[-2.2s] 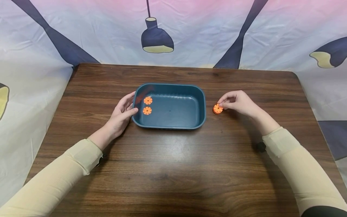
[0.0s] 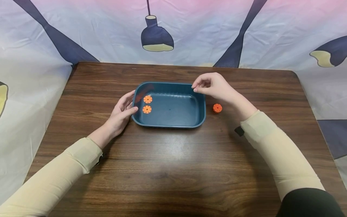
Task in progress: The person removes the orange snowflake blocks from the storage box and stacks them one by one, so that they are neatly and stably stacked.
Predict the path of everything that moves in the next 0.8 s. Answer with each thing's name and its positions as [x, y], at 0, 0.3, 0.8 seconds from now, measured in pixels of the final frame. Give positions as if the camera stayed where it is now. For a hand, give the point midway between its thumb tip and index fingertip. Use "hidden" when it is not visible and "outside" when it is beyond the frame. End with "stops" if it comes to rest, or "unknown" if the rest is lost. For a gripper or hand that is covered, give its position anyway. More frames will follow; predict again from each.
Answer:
right hand: [190, 89] [181, 88] [166, 90]

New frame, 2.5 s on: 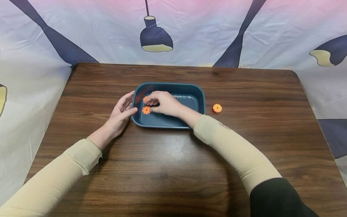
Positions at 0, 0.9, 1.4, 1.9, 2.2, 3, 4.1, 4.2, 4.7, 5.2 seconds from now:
orange snowflake block: [146, 110] [147, 111] [149, 111] [151, 110] [152, 104] [180, 92] [217, 104] [218, 106] stops
right hand: [141, 107] [141, 110] [143, 111] [146, 108] [147, 102] [177, 89] [215, 100] [215, 101] [215, 103] [215, 104]

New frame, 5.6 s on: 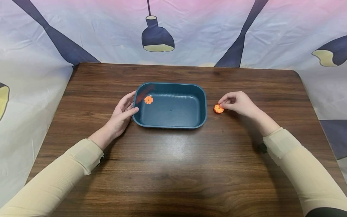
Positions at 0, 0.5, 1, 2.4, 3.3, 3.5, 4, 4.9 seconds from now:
orange snowflake block: [149, 99] [149, 99] [149, 99] [149, 99] [149, 99] [149, 99] [149, 101] [154, 106]
right hand: [216, 105] [215, 102] [201, 91] [152, 99] [145, 101] [144, 101] [144, 102] [145, 106]

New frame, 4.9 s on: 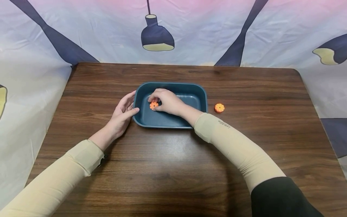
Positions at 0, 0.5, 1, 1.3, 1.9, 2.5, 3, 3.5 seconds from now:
orange snowflake block: [154, 105] [157, 108] [168, 99] [180, 93] [205, 93] [221, 102] [220, 107] [220, 107]
right hand: [145, 106] [151, 107] [163, 96] [176, 91] [203, 89] [218, 98] [218, 102] [217, 103]

